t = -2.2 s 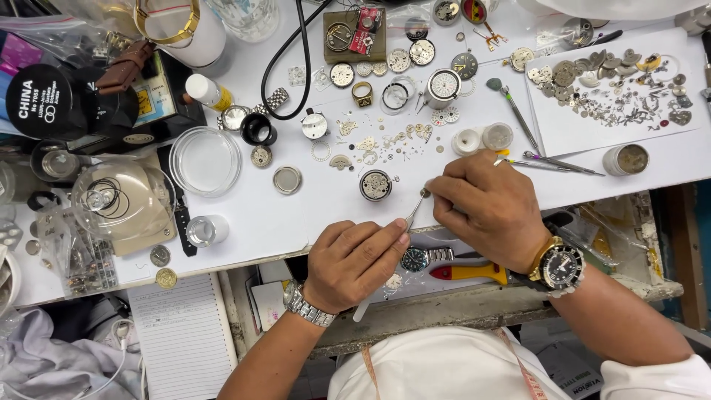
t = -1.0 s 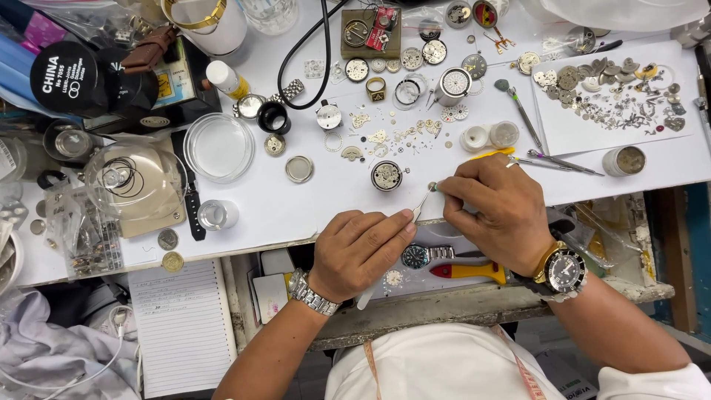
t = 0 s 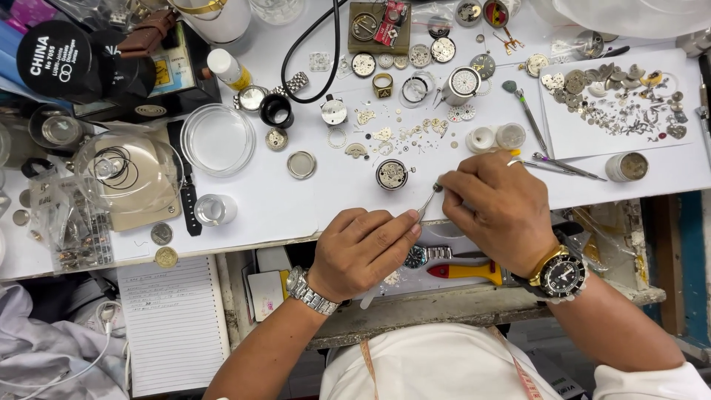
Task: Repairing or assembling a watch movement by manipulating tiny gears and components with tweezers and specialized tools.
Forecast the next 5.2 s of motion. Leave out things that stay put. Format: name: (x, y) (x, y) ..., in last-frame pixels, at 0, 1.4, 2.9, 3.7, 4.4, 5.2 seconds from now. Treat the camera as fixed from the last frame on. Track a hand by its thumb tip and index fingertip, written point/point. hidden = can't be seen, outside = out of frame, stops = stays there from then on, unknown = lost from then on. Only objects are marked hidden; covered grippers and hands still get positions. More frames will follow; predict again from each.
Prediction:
right hand: (450, 183)/(448, 185) (455, 197)/(448, 199) (452, 184)/(444, 188) (457, 185)/(454, 188) (450, 190)/(446, 191) (449, 195)/(441, 196)

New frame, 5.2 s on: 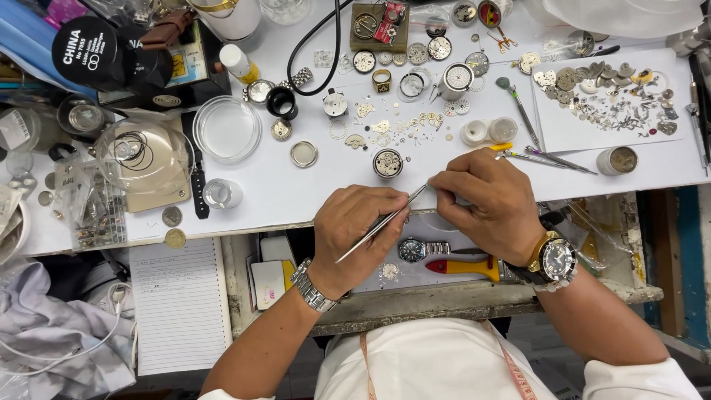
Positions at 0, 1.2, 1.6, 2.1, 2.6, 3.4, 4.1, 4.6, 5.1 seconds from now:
metal tweezers: (382, 223) (392, 209) (398, 238) (400, 231) stops
green cleaning putty: (430, 182) (480, 161) (481, 171) (504, 167) (483, 166) (447, 165) (436, 171) (486, 165) (484, 167)
small round watch gear: (428, 184) (441, 170) (440, 169) (437, 167) (438, 164) (436, 168) stops
yellow oiler pen: (499, 147) (499, 147) (499, 147) (499, 147) (499, 147) (499, 147) (499, 147) (499, 147) (481, 151)
left hand: (405, 209)/(405, 204) (421, 196)/(413, 189) (416, 217)/(414, 213) (409, 208)/(416, 207) (403, 203)/(419, 204) (414, 207)/(415, 211) stops
right hand: (443, 183)/(434, 184) (495, 164)/(493, 157) (489, 177)/(489, 165) (507, 172)/(503, 158) (536, 176)/(528, 190) (459, 172)/(452, 163) (450, 170)/(441, 165) (497, 168)/(500, 162) (495, 158)/(494, 149)

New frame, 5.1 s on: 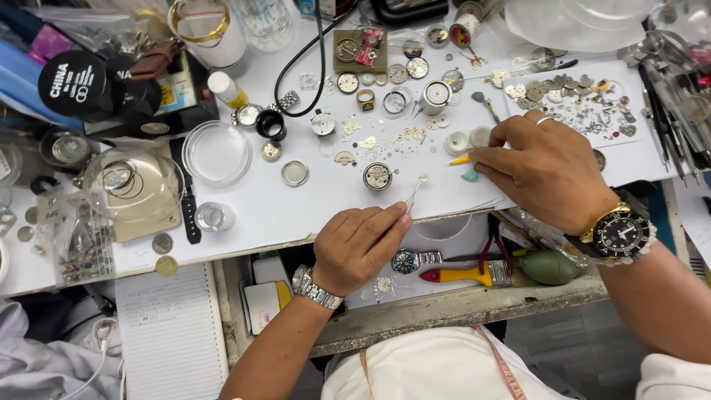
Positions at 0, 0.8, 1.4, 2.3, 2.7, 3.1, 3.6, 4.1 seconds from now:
yellow oiler pen: (464, 159) (491, 153) (484, 144) (485, 141) (491, 147) (451, 185) stops
right hand: (478, 166)/(476, 157) (489, 154)/(495, 146) (480, 144)/(486, 133) (480, 139)/(481, 128) (488, 148)/(490, 136) (455, 189)/(458, 175) stops

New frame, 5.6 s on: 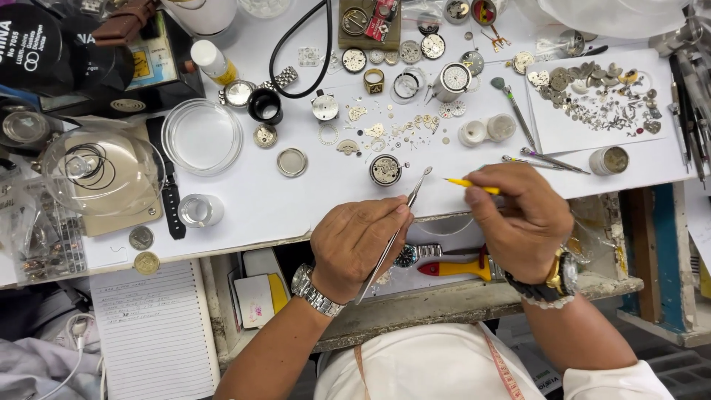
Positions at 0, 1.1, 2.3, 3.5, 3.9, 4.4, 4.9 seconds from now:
metal tweezers: (391, 238) (391, 240) (389, 269) (545, 233) (484, 238) (490, 234) (469, 236)
small round watch gear: (429, 170) (428, 172) (426, 168) (426, 168) (426, 168) (429, 169) (395, 179)
yellow oiler pen: (473, 186) (461, 181) (492, 156) (506, 168) stops
left hand: (407, 216)/(406, 211) (407, 221)/(408, 212) (411, 241)/(409, 246) (449, 223)/(416, 165) (401, 186)/(368, 128) (402, 188)/(366, 130) (398, 188)/(364, 132)
right hand: (473, 184)/(478, 175) (462, 182)/(465, 172) (512, 162)/(514, 169) (529, 236)/(517, 209) (470, 222)/(465, 216) (475, 221)/(470, 218) (455, 224)/(442, 224)

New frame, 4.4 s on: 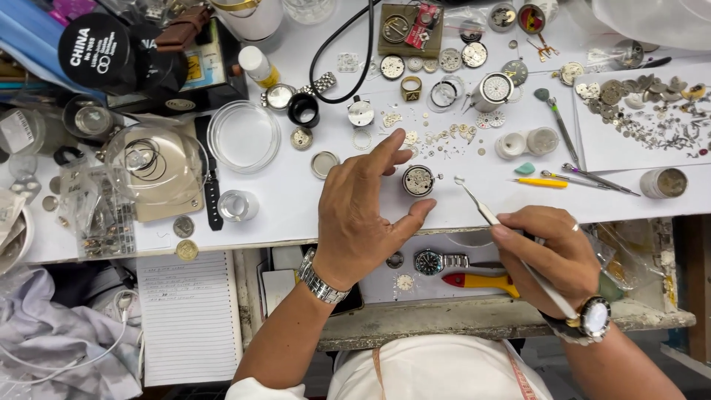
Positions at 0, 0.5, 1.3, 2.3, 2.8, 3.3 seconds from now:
metal tweezers: (519, 251) (496, 251) (491, 250) (505, 240) hidden hidden
small round watch gear: (459, 180) (423, 188) (420, 187) hidden hidden hidden
right hand: (504, 236)/(499, 232) (482, 237)/(469, 237) (478, 237)/(465, 234) (489, 232)/(488, 222) unknown

